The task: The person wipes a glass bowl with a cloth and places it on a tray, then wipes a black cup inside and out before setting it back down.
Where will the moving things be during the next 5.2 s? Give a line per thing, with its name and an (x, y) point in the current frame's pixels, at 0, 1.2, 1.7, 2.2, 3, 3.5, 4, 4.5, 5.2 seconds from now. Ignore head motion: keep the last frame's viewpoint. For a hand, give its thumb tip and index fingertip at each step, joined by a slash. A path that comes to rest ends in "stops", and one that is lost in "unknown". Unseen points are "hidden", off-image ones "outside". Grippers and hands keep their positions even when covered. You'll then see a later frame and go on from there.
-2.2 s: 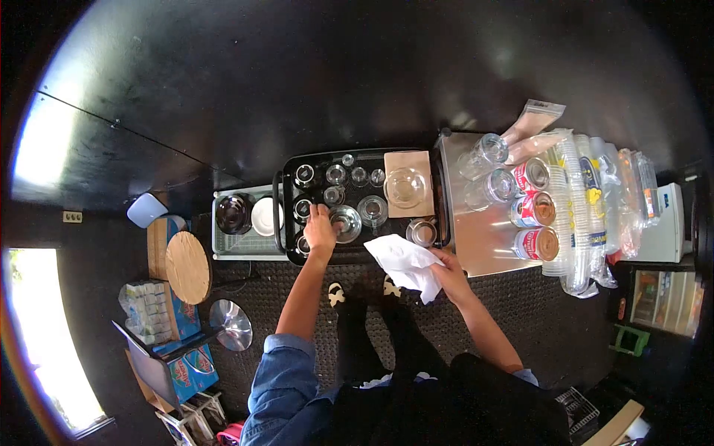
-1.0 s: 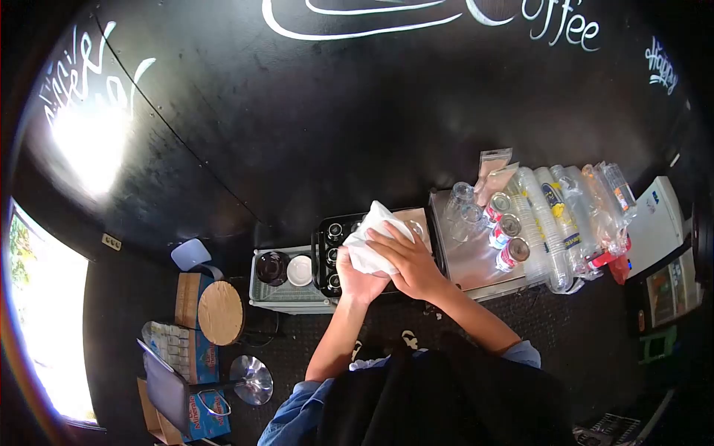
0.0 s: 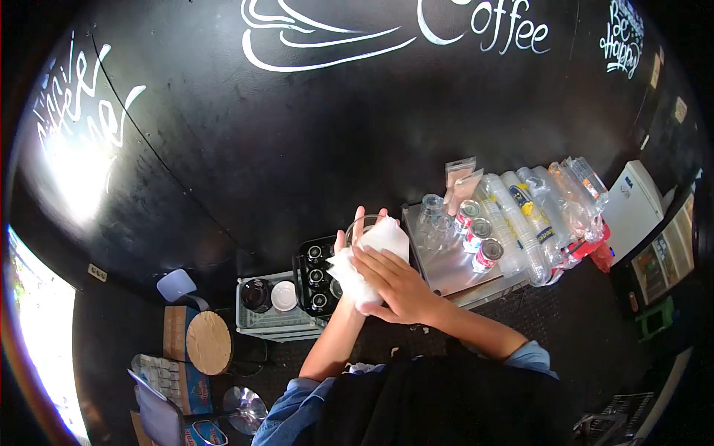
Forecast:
white cloth: (371, 256) (366, 241) (368, 245) (365, 263) (380, 256) (402, 235) (411, 222) (407, 223) (368, 238)
shallow clear glass bowl: (369, 237) hidden hidden (363, 243) (373, 249) (388, 248) (381, 250) (367, 258) hidden
left hand: (395, 246)/(392, 215) (337, 236)/(358, 210) (335, 249)/(350, 227) (334, 238)/(361, 212) (345, 236)/(377, 223) (366, 245)/(380, 240) (350, 242)/(374, 236) (333, 246)/(354, 238) (329, 240)/(357, 206)
right hand: (362, 308)/(359, 260) (364, 281)/(365, 237) (361, 300)/(357, 253) (372, 313)/(361, 268) (385, 291)/(370, 269) (412, 231)/(405, 230) (421, 212)/(411, 207) (422, 208)/(418, 204) (367, 287)/(354, 256)

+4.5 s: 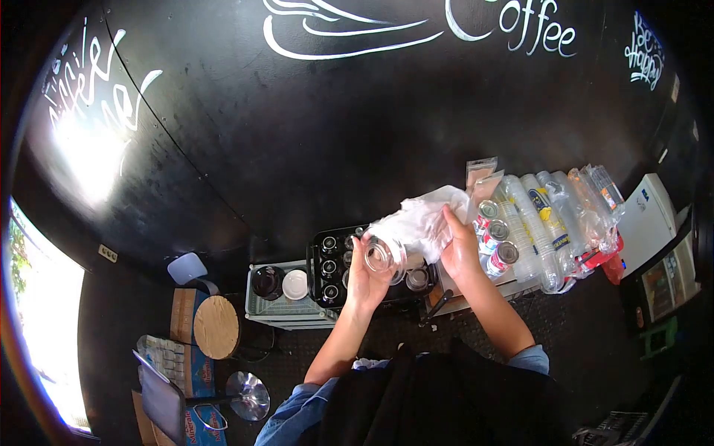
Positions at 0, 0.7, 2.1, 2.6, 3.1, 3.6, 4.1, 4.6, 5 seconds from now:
white cloth: (427, 222) (387, 235) (441, 209) (393, 236) (388, 251) (401, 229) (384, 242) (407, 244) (430, 233)
shallow clear glass bowl: (384, 255) hidden (399, 247) (400, 231) (392, 235) (387, 235) (382, 236) (383, 241) (368, 248)
left hand: (350, 241)/(372, 233) (347, 236)/(378, 202) (379, 242)/(385, 218) (368, 236)/(386, 210) (357, 233)/(393, 207) (362, 240)/(384, 219) (348, 231)/(389, 210) (359, 236)/(374, 243) (348, 244)/(356, 242)
right hand: (444, 208)/(440, 203) (382, 285)/(371, 253) (437, 222)/(436, 208) (382, 276)/(386, 240) (382, 294)/(380, 261) (380, 279)/(389, 247) (373, 292)/(373, 264) (399, 253)/(401, 245) (445, 219)/(442, 216)

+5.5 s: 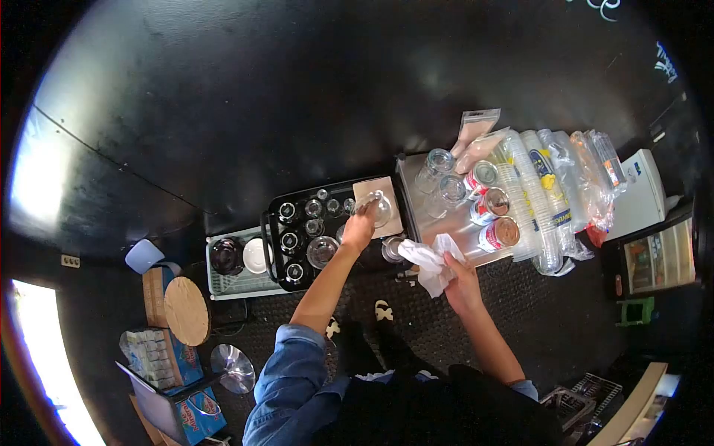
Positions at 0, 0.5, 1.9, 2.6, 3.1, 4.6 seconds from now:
white cloth: (431, 262) (437, 270) (349, 277) (363, 278) (363, 251) (355, 319)
shallow clear glass bowl: (324, 252) (324, 252) (325, 254) (313, 251) (335, 279) hidden
left hand: (368, 220)/(374, 200) (379, 227)/(388, 211) (318, 251)/(311, 241) (304, 249)/(304, 245) (315, 278)/(326, 271) (302, 254)/(353, 214)
right hand: (448, 255)/(443, 247) (451, 263)/(447, 253) (362, 267)/(359, 260) (378, 267)/(375, 260) (373, 285)/(368, 271) (375, 339)/(367, 287)

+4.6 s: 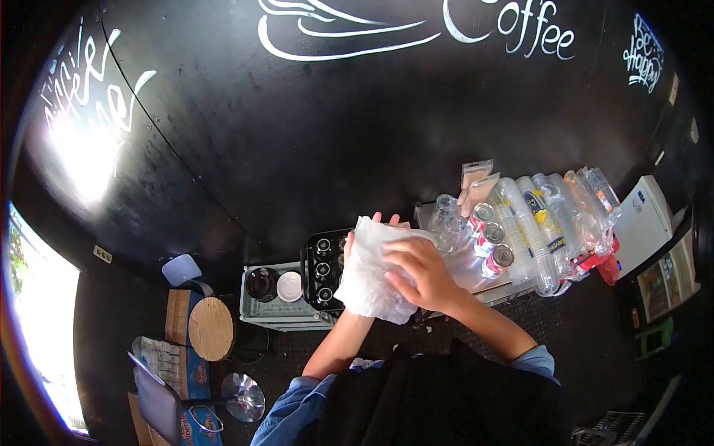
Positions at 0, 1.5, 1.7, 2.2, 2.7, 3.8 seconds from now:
white cloth: (377, 269) (416, 241) (408, 241) (427, 223) (368, 245) (369, 259)
left hand: (348, 232)/(379, 212) (387, 254)/(389, 256) (382, 255)/(387, 250) (360, 255)/(377, 227) (340, 248)/(373, 221) (359, 244)/(379, 220)
right hand: (389, 282)/(386, 249) (429, 228)/(416, 232) (429, 231)/(411, 237) (459, 219)/(436, 212) (374, 262)/(370, 235) (365, 299)/(355, 266)

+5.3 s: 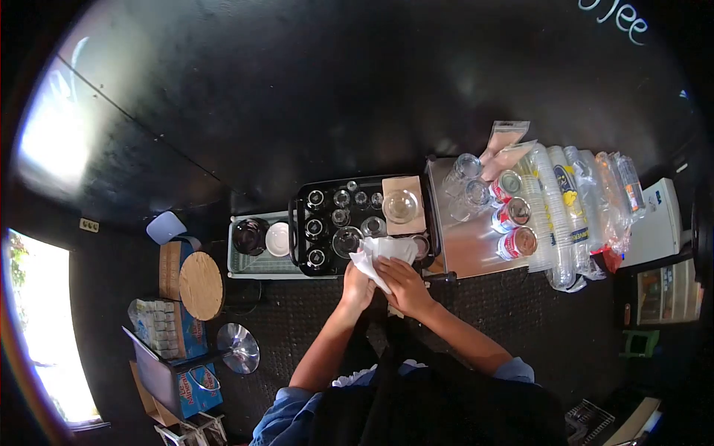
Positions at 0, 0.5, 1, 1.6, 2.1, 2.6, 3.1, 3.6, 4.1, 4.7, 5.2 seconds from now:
white cloth: (383, 255) (436, 249) (448, 253) (436, 256) (401, 251) (413, 260) (413, 258) (423, 244) (379, 234) (425, 153) (380, 282)
shallow clear glass bowl: (348, 242) (348, 242) (348, 242) (348, 242) (348, 240) (349, 241) (343, 242) (351, 244) (372, 222) (380, 243) (381, 244)
left hand: (363, 251)/(375, 248) (379, 204)/(383, 207) (387, 207)/(386, 209) (387, 210)/(378, 211) (347, 242)/(337, 226) (343, 237)/(337, 233) (337, 239)/(329, 234) (336, 242)/(334, 243) (332, 223)/(386, 213) (339, 231)/(384, 211) (355, 254)/(365, 214)
right hand: (385, 285)/(374, 266) (453, 251)/(447, 248) (465, 257)/(458, 252) (454, 256)/(449, 252) (420, 248)/(412, 251) (433, 255)/(424, 253) (438, 252)/(428, 251) (439, 246)/(433, 242) (390, 278)/(369, 248) (437, 201)/(437, 185) (359, 308)/(358, 252)

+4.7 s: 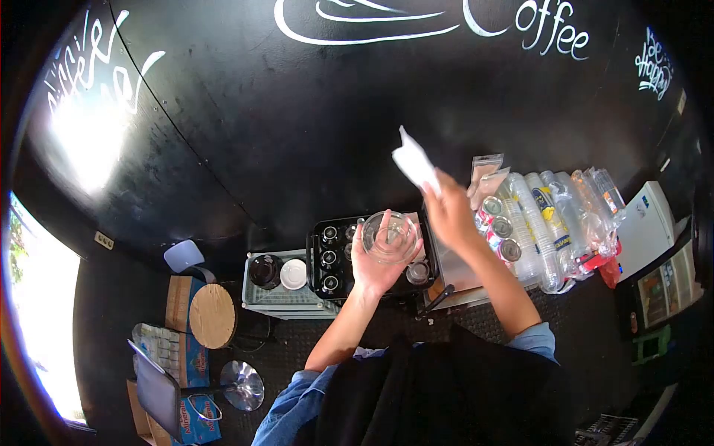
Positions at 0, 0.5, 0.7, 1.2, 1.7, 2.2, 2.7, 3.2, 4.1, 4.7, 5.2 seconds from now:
white cloth: (415, 163) (393, 250) (401, 250) (400, 248) (413, 239) (416, 224) (417, 241) (422, 224) (425, 213) (413, 228) (415, 230)
shallow clear glass bowl: (389, 237) (391, 236) (392, 236) (395, 228) (393, 231) (397, 237) (402, 244) (413, 254) (397, 235) (391, 233) hidden
left hand: (361, 226)/(392, 211) (373, 241)/(379, 215) (367, 233)/(390, 213) (372, 229)/(402, 205) (369, 227)/(396, 207) (378, 234)/(396, 214) (389, 236)/(393, 243) (375, 234)/(398, 229) (372, 227)/(398, 203) (362, 227)/(392, 204) (412, 235)/(397, 207)
right hand: (425, 190)/(424, 183) (378, 271)/(377, 230) (392, 275)/(399, 233) (389, 291)/(386, 243) (397, 286)/(399, 237) (390, 269)/(397, 222) (430, 231)/(418, 229) (454, 202)/(433, 207) (402, 240)/(404, 205) (395, 279)/(392, 240) (404, 249)/(407, 214)

